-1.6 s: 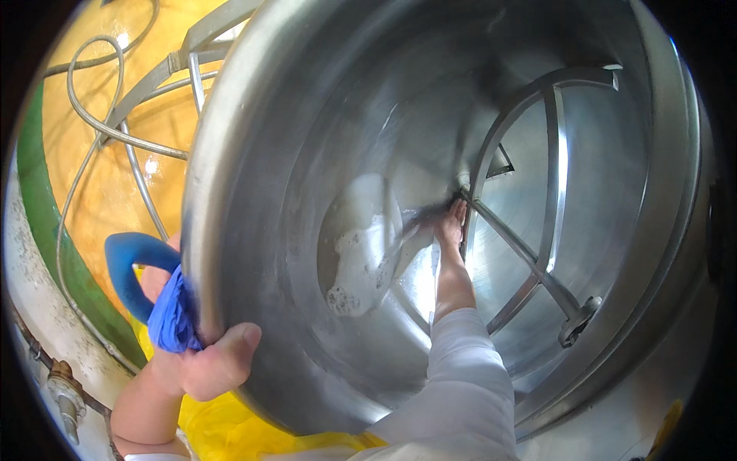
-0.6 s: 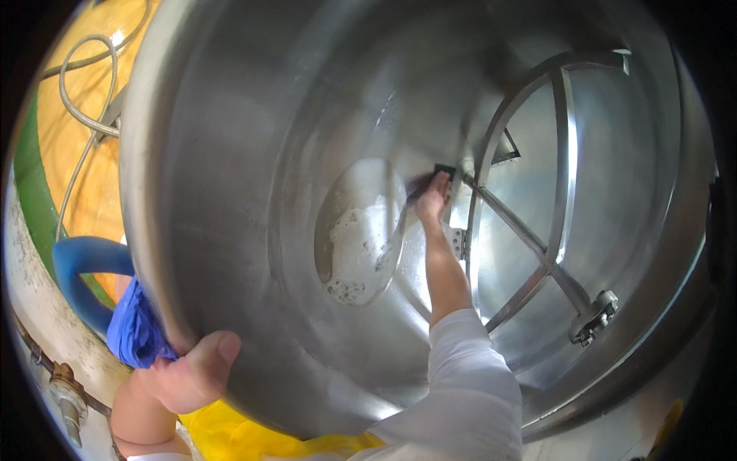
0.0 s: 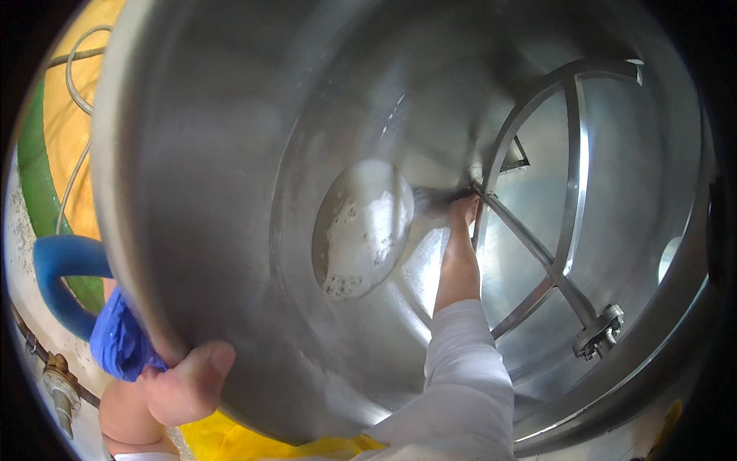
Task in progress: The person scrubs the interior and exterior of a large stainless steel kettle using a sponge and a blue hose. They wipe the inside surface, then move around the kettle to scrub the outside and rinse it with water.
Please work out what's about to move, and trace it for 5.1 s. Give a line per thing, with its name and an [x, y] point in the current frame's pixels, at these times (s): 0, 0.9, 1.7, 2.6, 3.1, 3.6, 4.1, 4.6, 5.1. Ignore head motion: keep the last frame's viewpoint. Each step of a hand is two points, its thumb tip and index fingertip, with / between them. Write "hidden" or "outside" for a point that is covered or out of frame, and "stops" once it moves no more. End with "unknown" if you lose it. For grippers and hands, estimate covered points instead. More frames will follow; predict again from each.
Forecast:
dark green scouring sponge: [472, 196] [472, 165] [460, 165] [389, 357] [454, 384] [386, 411] [255, 191] [282, 343] [271, 326]
blue water hose: [58, 267] [61, 231] [88, 251] [141, 185] [149, 157] [157, 151] [183, 182] [167, 172] [175, 122]
crumpled purple rubber glove: [121, 340] [110, 302] [136, 315] [161, 238] [164, 206] [170, 194] [195, 220] [172, 213] [172, 157]
left hand: [183, 353]/[140, 251] [186, 328]/[159, 234] [210, 331]/[189, 245] [212, 280]/[214, 205] [215, 241]/[217, 207] [211, 229]/[191, 232] [230, 239]/[200, 247] [214, 235]/[212, 225] [211, 179]/[221, 156]
right hand: [460, 198]/[477, 191] [438, 171]/[468, 163] [429, 185]/[450, 162] [372, 365]/[385, 350] [417, 383]/[441, 379] [375, 422]/[385, 406] [237, 275]/[270, 209] [284, 354]/[292, 333] [261, 327]/[287, 302]

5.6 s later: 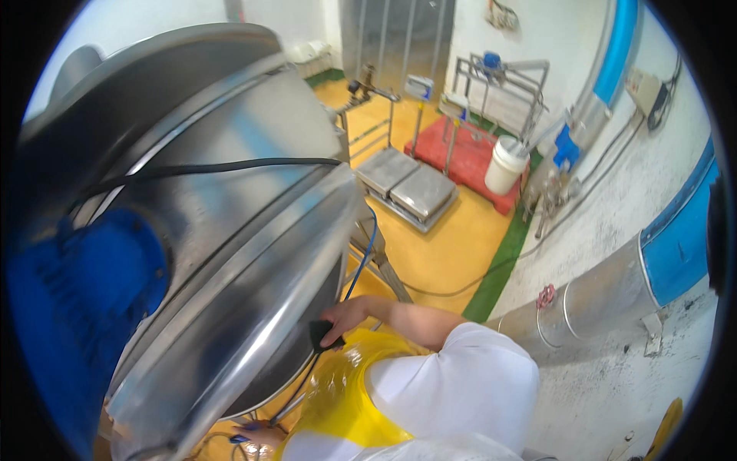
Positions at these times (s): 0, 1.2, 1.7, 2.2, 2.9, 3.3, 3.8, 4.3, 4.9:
dark green scouring sponge: [324, 335] [469, 195] [504, 144] [510, 88] [501, 216] [488, 206] [435, 157] [381, 116] [321, 105]
blue water hose: [240, 438] [376, 284] [381, 261] [410, 203] [408, 170] [399, 162] [343, 171] [296, 160] [288, 171]
crumpled purple rubber glove: hidden [381, 294] [386, 266] [414, 205] [407, 173] [400, 165] [345, 174] [299, 161] [292, 171]
left hand: [230, 411]/[227, 412] [392, 284]/[384, 286] [392, 255]/[387, 261] [418, 199]/[413, 201] [412, 173]/[407, 176] [403, 164]/[398, 169] [347, 170]/[344, 179] [304, 159]/[305, 165] [291, 164]/[296, 174]
right hand: [324, 348]/[326, 348] [451, 204]/[455, 203] [507, 144]/[495, 160] [509, 85]/[504, 95] [493, 210]/[497, 216] [485, 204]/[484, 204] [445, 185]/[448, 187] [378, 115]/[380, 115] [319, 104]/[320, 104]

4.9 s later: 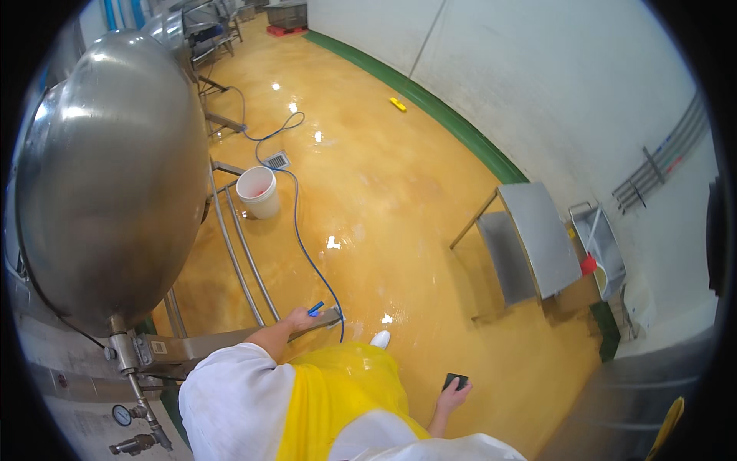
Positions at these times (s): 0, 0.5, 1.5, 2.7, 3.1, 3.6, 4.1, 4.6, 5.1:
dark green scouring sponge: [455, 381] [438, 243] [336, 128] hidden hidden [155, 73] [135, 66] [114, 51] [114, 36]
blue water hose: [316, 308] [321, 272] [311, 206] [298, 202] [299, 209] [305, 222] [322, 220] [298, 213] [310, 250]
crumpled purple rubber glove: [314, 313] [323, 278] [317, 208] [303, 199] [304, 206] [310, 220] [327, 217] [302, 210] [315, 247]
left hand: [324, 314]/[312, 319] [330, 275]/[322, 289] [320, 201]/[326, 213] [295, 194]/[305, 199] [298, 200]/[308, 207] [306, 214]/[316, 220] [320, 212]/[329, 212] [297, 203]/[309, 209] [314, 239]/[325, 242]
right hand: [458, 378]/[462, 379] [437, 235]/[440, 237] [334, 130]/[331, 132] [122, 58]/[102, 54] [119, 64]/[98, 60] [170, 83]/[153, 69] [144, 76]/[133, 74] [124, 58]/[109, 50] [115, 42]/[103, 45]

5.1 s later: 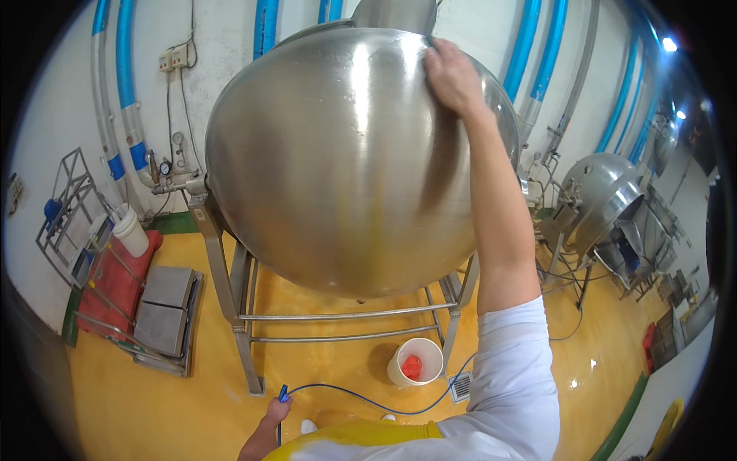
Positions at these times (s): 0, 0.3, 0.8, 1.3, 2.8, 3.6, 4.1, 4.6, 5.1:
dark green scouring sponge: [432, 48] [434, 47] [416, 45] hidden [335, 405] [346, 419] [287, 420] [281, 416] [298, 397]
blue water hose: [283, 392] [266, 398] [275, 395] [262, 406] [323, 370] [335, 375] [300, 357] [209, 241] [170, 178]
crumpled purple rubber glove: [284, 398] [266, 404] [274, 401] [261, 411] [314, 378] [281, 346] [285, 371] [187, 267] [157, 219]
left hand: [292, 400]/[288, 410] [275, 406]/[269, 413] [280, 404]/[274, 411] [271, 412]/[266, 420] [315, 375]/[320, 371] [292, 345]/[285, 352] [292, 366]/[293, 365] [195, 261]/[205, 274] [161, 202]/[174, 216]
right hand: [413, 56]/[416, 43] [413, 53]/[429, 40] [387, 50]/[407, 37] [337, 69]/[361, 46] [327, 381]/[327, 383] [335, 393]/[342, 406] [273, 401]/[278, 400] [274, 415]/[282, 407] [295, 390]/[303, 391]

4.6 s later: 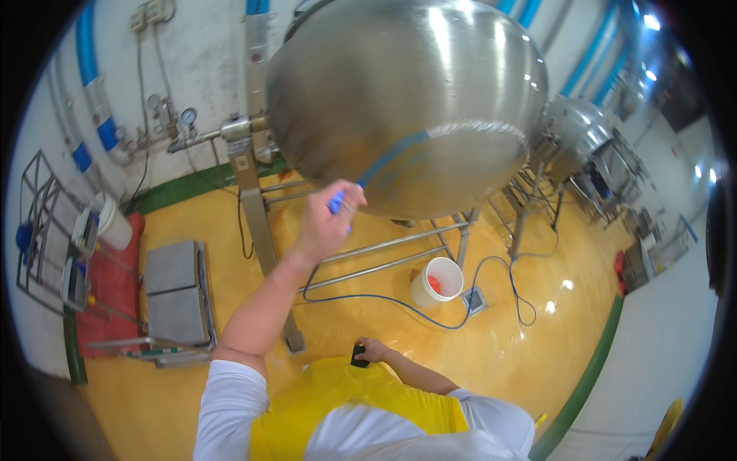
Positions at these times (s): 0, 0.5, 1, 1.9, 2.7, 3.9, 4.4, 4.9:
dark green scouring sponge: [360, 355] [376, 329] [466, 233] hidden [284, 108] [380, 13] [445, 4] [526, 30]
blue water hose: [374, 168] [319, 97] [306, 173] [316, 282] [297, 299] [335, 296] [316, 290] [310, 295]
crumpled purple rubber glove: [336, 203] [291, 150] [283, 215] [307, 305] [293, 322] [325, 317] [308, 312] [302, 317]
left hand: [359, 192]/[361, 206] [306, 127]/[318, 144] [290, 201]/[297, 216] [312, 295]/[315, 305] [298, 312]/[301, 322] [331, 308]/[329, 318] [314, 305]/[316, 315] [310, 308]/[311, 318]
right hand: [354, 356]/[357, 345] [373, 323]/[378, 322] [462, 239]/[465, 236] [372, 38]/[392, 10] [296, 128]/[288, 103] [377, 24]/[390, 3] [414, 4]/outside [508, 14]/[527, 27]

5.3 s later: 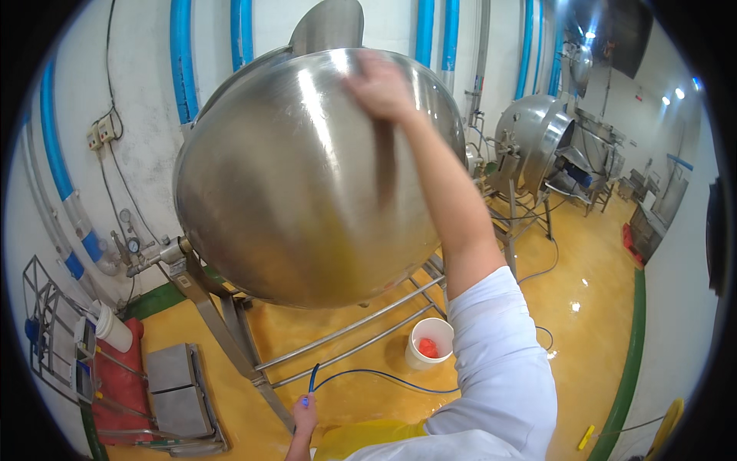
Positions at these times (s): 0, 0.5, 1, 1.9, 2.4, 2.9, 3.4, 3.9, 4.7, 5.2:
dark green scouring sponge: [380, 111] [358, 209] [445, 199] [441, 230] [374, 291] hidden hidden hidden [235, 232] [198, 152]
blue water hose: [312, 381] [326, 388] [321, 395] [326, 392] [390, 289] [290, 306] [302, 379] [294, 382] [267, 392] [264, 410]
crumpled purple rubber glove: [306, 401] [320, 408] [316, 417] [319, 418] [381, 330] [301, 358] [309, 406] [298, 409] [269, 414] [267, 431]
left hand: [310, 396]/[314, 405] [325, 401]/[330, 411] [322, 407]/[327, 416] [327, 406]/[332, 415] [392, 318]/[392, 323] [306, 339]/[315, 342] [312, 394]/[318, 399] [303, 399]/[309, 404] [270, 408]/[274, 412] [267, 425]/[271, 428]
right hand: [341, 80]/[362, 56] [357, 247]/[361, 206] [412, 213]/[441, 196] [430, 229]/[441, 224] [398, 277]/[380, 276] [457, 163]/[463, 169] [363, 114]/[375, 82] [445, 230]/[428, 226] [257, 261]/[235, 241] [205, 197]/[195, 166]

